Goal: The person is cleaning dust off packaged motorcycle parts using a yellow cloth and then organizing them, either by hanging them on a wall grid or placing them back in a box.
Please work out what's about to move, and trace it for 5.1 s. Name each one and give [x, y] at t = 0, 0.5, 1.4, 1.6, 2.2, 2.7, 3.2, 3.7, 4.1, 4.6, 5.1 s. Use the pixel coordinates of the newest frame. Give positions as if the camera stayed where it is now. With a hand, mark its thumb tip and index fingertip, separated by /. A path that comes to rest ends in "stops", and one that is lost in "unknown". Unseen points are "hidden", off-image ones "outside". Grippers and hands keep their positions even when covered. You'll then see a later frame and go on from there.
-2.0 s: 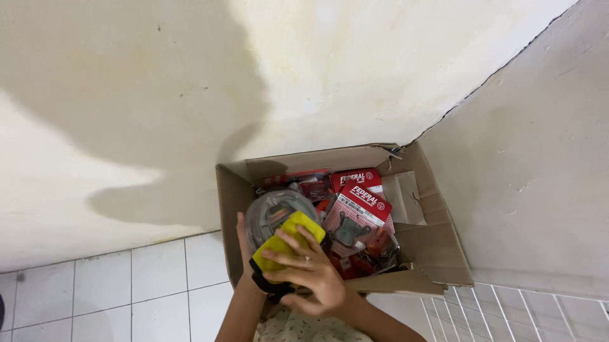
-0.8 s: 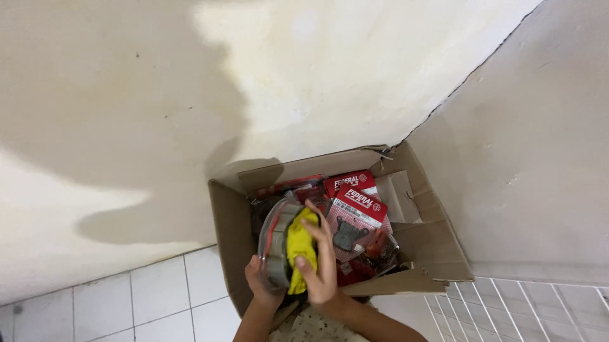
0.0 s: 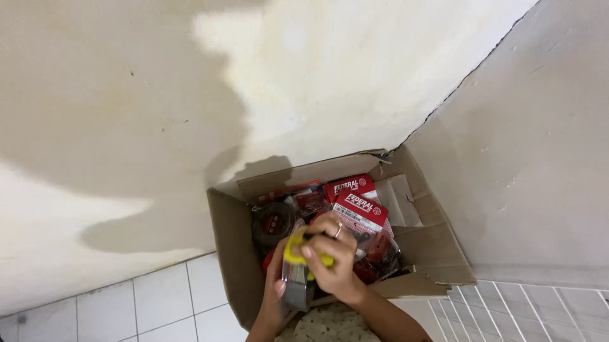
yellow cloth with black trim: [303, 250] [319, 246] [288, 259] [290, 274] [334, 237] [290, 254] [309, 232] [330, 241] [327, 234] [298, 275] [295, 252]
round clear plastic parts package: [297, 273] [305, 277] [285, 243] [276, 242] [289, 244] [291, 239] [295, 265] [293, 262] [300, 263] [275, 242] [289, 232]
left hand: [282, 275]/[296, 233] [287, 293]/[303, 237] [264, 251]/[283, 227] [242, 247]/[264, 236] [242, 256]/[272, 240] [270, 255]/[277, 247] [274, 261]/[290, 250] [269, 266]/[289, 247] [268, 256]/[292, 248] [234, 246]/[259, 229] [256, 240]/[278, 232]
right hand: [302, 233]/[304, 234] [325, 227]/[315, 234] [281, 268]/[284, 262] [274, 297]/[276, 290] [337, 247]/[341, 241] [273, 260]/[278, 256] [310, 215]/[312, 225] [325, 225]/[324, 222] [332, 220]/[333, 223] [280, 291]/[280, 286] [281, 266]/[288, 246]

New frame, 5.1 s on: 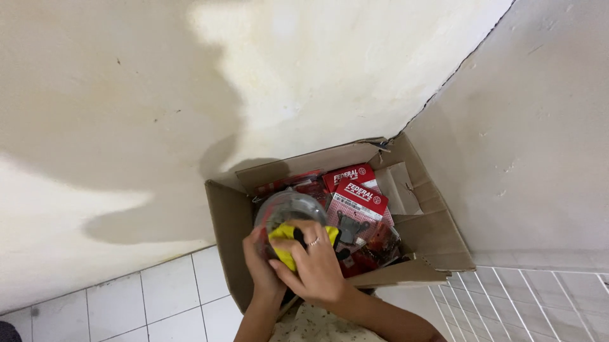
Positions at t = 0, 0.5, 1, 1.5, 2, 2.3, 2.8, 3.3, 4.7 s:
yellow cloth with black trim: [293, 242] [308, 223] [316, 209] [305, 230] [307, 230] [307, 233] [304, 234] [310, 230] [290, 258]
round clear plastic parts package: [288, 223] [291, 238] [301, 250] [300, 265] [300, 265] [296, 265] [297, 266] [264, 235] [292, 225]
left hand: [255, 231]/[278, 224] [268, 228]/[286, 217] [278, 234]/[294, 219] [291, 241]/[302, 235] [287, 251]/[300, 251] [287, 249]/[296, 253] [289, 247]/[299, 252] [231, 256]/[247, 229] [258, 236]/[279, 220]
right hand: [279, 256]/[286, 237] [310, 225]/[296, 200] [318, 208]/[307, 186] [319, 212]/[310, 217] [311, 225]/[309, 229] [319, 216]/[315, 226] [318, 220]/[312, 228] [318, 217]/[312, 211] [288, 279]/[280, 266]

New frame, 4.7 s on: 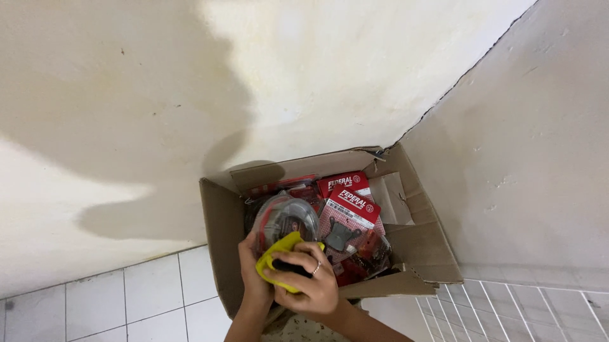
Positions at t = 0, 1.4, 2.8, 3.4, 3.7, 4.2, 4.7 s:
yellow cloth with black trim: [283, 261] [321, 231] [330, 227] [303, 242] [304, 232] [311, 232] [272, 220]
round clear plastic parts package: [285, 228] [301, 268] [283, 232] [298, 271] [293, 259] [275, 208] [277, 213]
left hand: [251, 237]/[273, 222] [270, 241]/[298, 232] [238, 236]/[264, 229] [276, 237]/[298, 248] [269, 237]/[290, 246] [240, 230]/[259, 211] [278, 253]/[274, 233]
right hand: [280, 282]/[272, 269] [327, 225]/[316, 221] [331, 215]/[322, 198] [311, 226]/[305, 228] [307, 228]/[300, 228] [311, 241]/[328, 211] [271, 256]/[251, 234]

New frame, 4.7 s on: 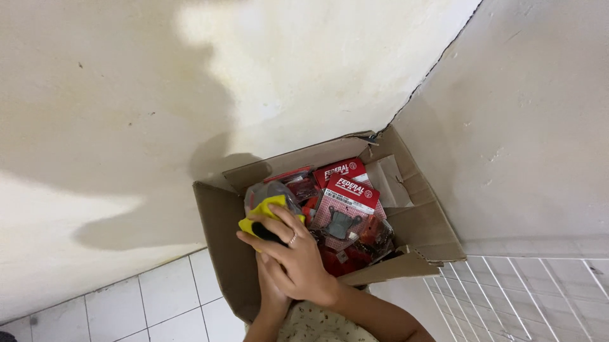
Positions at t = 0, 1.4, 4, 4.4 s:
yellow cloth with black trim: [264, 218] [318, 190] hidden hidden
round clear plastic parts package: [273, 209] [285, 226] hidden outside
left hand: [277, 249]/[272, 229] [249, 230]/[232, 205] unknown
right hand: [266, 253]/[243, 234] [312, 237]/[309, 202] outside outside

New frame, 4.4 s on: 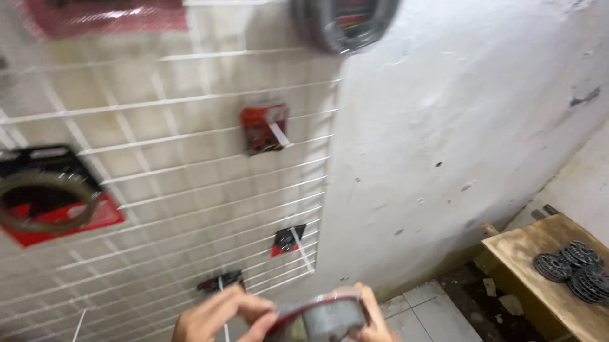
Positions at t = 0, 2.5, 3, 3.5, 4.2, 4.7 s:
round clear plastic parts package: [319, 321] outside outside [366, 12] hidden hidden
right hand: [350, 333]/[345, 296] outside [351, 40]/outside [351, 65]/[373, 7] outside outside

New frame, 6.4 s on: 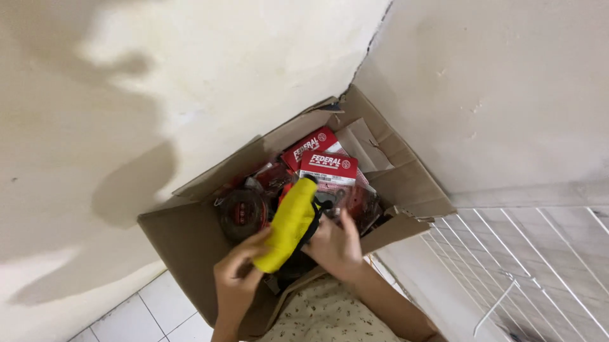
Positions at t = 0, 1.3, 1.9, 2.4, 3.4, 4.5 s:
yellow cloth with black trim: [288, 226] [311, 225] [304, 217] [291, 212] [273, 217] [285, 232]
small red and clear parts packet: hidden [256, 238] [258, 236] [241, 226] [253, 233] [256, 244]
left hand: [267, 257]/[264, 245] [194, 264]/[199, 264] [239, 255]/[230, 219] [268, 251]/[210, 222] [271, 255]/[228, 221] [274, 268]/[237, 221]
right hand: [344, 204]/[303, 198] [310, 223]/[310, 212] [290, 221]/[281, 209] [273, 213]/[264, 196] [264, 231]/[246, 219] [281, 246]/[260, 244]

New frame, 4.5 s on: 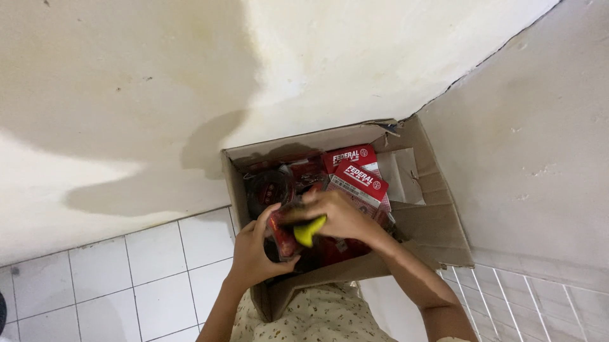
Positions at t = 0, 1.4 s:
right hand: [308, 240]/[291, 232] [314, 207]/[298, 196]

